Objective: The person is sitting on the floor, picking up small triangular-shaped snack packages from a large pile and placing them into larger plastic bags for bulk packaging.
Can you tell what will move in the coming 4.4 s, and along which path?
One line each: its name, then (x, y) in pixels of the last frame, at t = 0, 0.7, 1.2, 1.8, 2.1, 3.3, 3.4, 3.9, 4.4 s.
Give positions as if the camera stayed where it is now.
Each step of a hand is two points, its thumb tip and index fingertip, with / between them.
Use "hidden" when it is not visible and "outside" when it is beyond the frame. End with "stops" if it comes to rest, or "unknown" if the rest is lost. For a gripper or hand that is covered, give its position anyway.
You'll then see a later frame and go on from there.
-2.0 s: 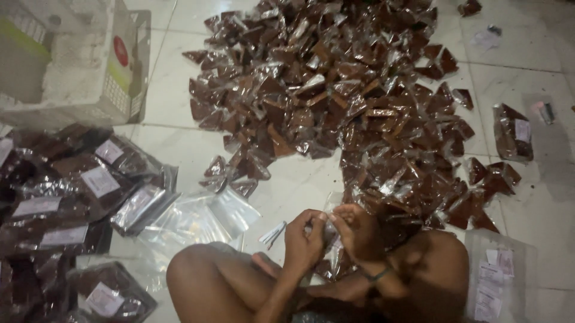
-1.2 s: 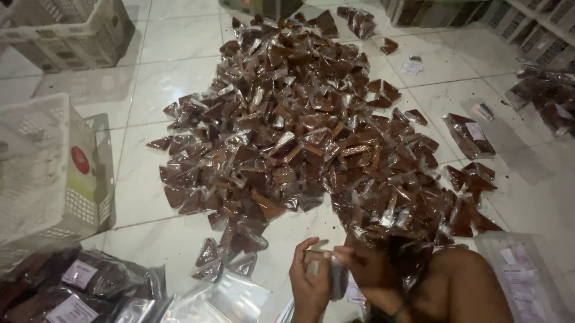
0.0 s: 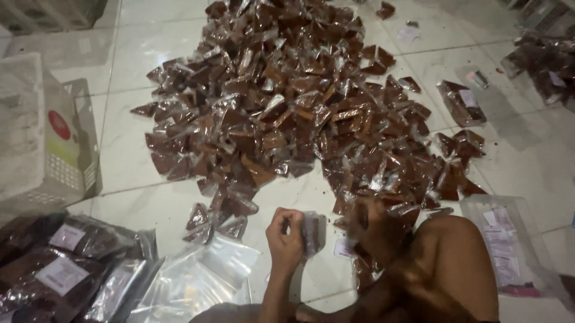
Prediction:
filled labelled snack bag: (311, 233) (305, 234) (317, 240) (323, 244) (324, 250) (72, 220) (92, 187) stops
clear plastic bag: hidden hidden hidden hidden hidden hidden (216, 290) (285, 260) (272, 228)
small metal stapler: hidden hidden (335, 221) (320, 219) (320, 241) (321, 309) stops
left hand: (299, 217)/(303, 220) (288, 223)/(293, 224) (303, 229)/(305, 231) (311, 231)/(311, 229) (316, 237)/(315, 233) (219, 272)/(196, 279) (203, 270)/(177, 273) (272, 254)/(275, 250) (215, 249)/(211, 238)
right hand: (350, 218)/(355, 214) (310, 288)/(309, 280) (349, 217)/(334, 198) (329, 194)/(320, 211) (311, 200)/(312, 203) (303, 270)/(310, 279) (304, 270)/(309, 278) (294, 264)/(299, 211) (336, 218)/(329, 213)

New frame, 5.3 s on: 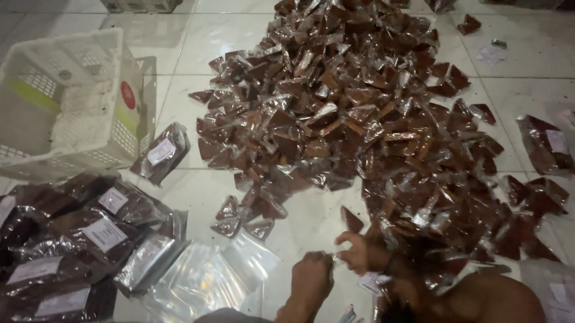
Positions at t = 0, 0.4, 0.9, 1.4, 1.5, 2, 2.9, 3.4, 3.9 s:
clear plastic bag: (325, 247) (310, 223) (306, 229) (303, 233) (301, 231) (295, 215) (291, 227) (293, 233) (296, 240)
brown triangular snack packet: (351, 220) (351, 220) (351, 220) (351, 220) (351, 220) (351, 220) (351, 220) (332, 254) (331, 263)
left hand: (330, 268)/(329, 266) (329, 254)/(326, 248) unknown
right hand: (341, 252)/(338, 243) (309, 53)/(325, 52) (300, 60)/(316, 64) (306, 86)/(321, 85) (307, 89)/(317, 86) (311, 98)/(321, 83) (341, 259)/(353, 235) (330, 273)/(327, 264) (336, 241)/(346, 226)

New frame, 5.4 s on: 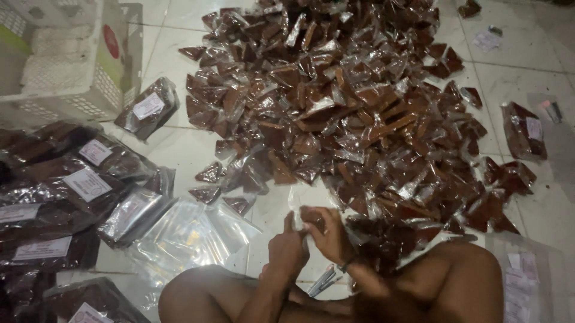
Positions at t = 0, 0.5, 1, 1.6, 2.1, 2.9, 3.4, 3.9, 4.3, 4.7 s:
clear plastic bag: (289, 208) (285, 203) (288, 202) (285, 196) (271, 177) (269, 182) (279, 195) (282, 195) (284, 200) (279, 195)
brown triangular snack packet: (310, 216) (312, 210) (303, 208) (292, 206) (291, 202) (284, 195) (295, 204) (289, 199) (292, 205) (290, 201)
left hand: (300, 244)/(306, 230) (296, 231)/(303, 220) (309, 225)/(312, 204) (299, 223)/(305, 210) (303, 201)/(275, 177) (267, 191)/(282, 180) (306, 226)/(286, 196) (288, 227)/(269, 201) (296, 233)/(270, 201) (305, 213)/(292, 186)
right hand: (309, 225)/(308, 207) (315, 215)/(315, 199) (309, 232)/(306, 209) (318, 208)/(310, 199) (302, 162)/(305, 160) (299, 185)/(297, 165) (330, 221)/(321, 209) (312, 243)/(305, 228) (305, 233)/(299, 223) (300, 228)/(300, 220)

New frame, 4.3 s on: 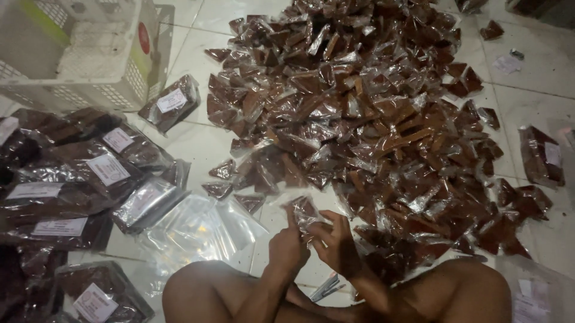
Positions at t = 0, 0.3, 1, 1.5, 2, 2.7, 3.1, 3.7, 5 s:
clear plastic bag: (296, 205) (292, 199) (285, 183) (284, 188) (295, 188) (290, 195) (291, 196) (277, 189) (304, 219)
brown triangular snack packet: (304, 211) (302, 206) (291, 192) (286, 193) (288, 195) (290, 197) (291, 198) (276, 192) (297, 209)
brown triangular snack packet: hidden hidden hidden (379, 101) (358, 167) (348, 217) (325, 219) hidden hidden
left hand: (305, 238)/(282, 205) (317, 218)/(306, 190) (324, 224)/(320, 212) (313, 207)/(309, 199) (321, 202)/(320, 187) (306, 198)/(322, 190) (313, 202)/(329, 194) (307, 228)/(307, 211) (336, 265)/(344, 245)
right hand: (314, 238)/(309, 228) (309, 234)/(310, 225) (312, 205)/(305, 194) (381, 114)/(381, 93) (350, 176)/(349, 162) (354, 220)/(343, 194) (326, 224)/(324, 199) (335, 230)/(336, 207) (323, 249)/(335, 221)

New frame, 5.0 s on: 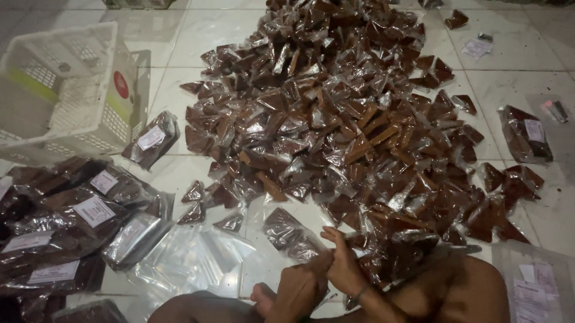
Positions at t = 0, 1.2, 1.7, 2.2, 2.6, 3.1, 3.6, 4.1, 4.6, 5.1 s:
clear plastic bag: (289, 233) (281, 219) (279, 215) (277, 213) (279, 215) (278, 216) (279, 221) (280, 220) (283, 220) (284, 225)
brown triangular snack packet: hidden (351, 197) (347, 196) (333, 223) (338, 234) (323, 246) (315, 252) (321, 269) (298, 249) hidden
left hand: (321, 277)/(328, 255) (313, 267)/(290, 238) (285, 238)/(291, 222) (278, 230)/(293, 208) (267, 237)/(297, 241) (289, 243)/(305, 229) (294, 248)/(310, 236) (300, 263)/(295, 248) (297, 264)/(282, 241) (300, 255)/(300, 250)
right hand: (314, 262)/(323, 231) (350, 211)/(344, 199) (348, 198)/(348, 182) (338, 242)/(338, 217) (347, 249)/(338, 232) (331, 258)/(326, 236) (315, 276)/(321, 244) (327, 283)/(324, 264) (298, 256)/(298, 243) (330, 251)/(321, 243)

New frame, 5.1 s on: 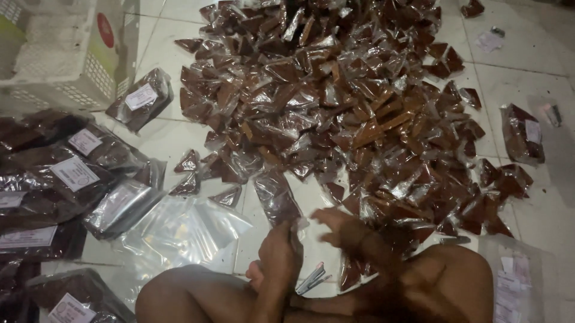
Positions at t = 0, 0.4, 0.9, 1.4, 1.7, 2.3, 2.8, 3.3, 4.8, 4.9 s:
clear plastic bag: (279, 201) (287, 202) (284, 205) (269, 203) (273, 210) (273, 209) (267, 203) (267, 198) stops
white paper label: (337, 235) (333, 230) (317, 240) (266, 201) (269, 205) (266, 205) (260, 193) (257, 188) stops
left hand: (293, 232)/(293, 228) (309, 240)/(305, 228) (314, 253)/(317, 245) (306, 250)/(308, 245) (312, 259)/(312, 245) (311, 255)/(308, 238) (299, 241)/(296, 236) (304, 226)/(295, 207) (296, 225)/(295, 221) (294, 224)/(294, 216)
right hand: (322, 230)/(313, 222) (343, 223)/(347, 219) (319, 252)/(319, 248) (277, 217)/(292, 203) (302, 227)/(301, 217) (291, 230)/(297, 223) (317, 187)/(322, 158) (300, 215)/(302, 215) (268, 182)/(270, 186) (253, 153)/(248, 131)

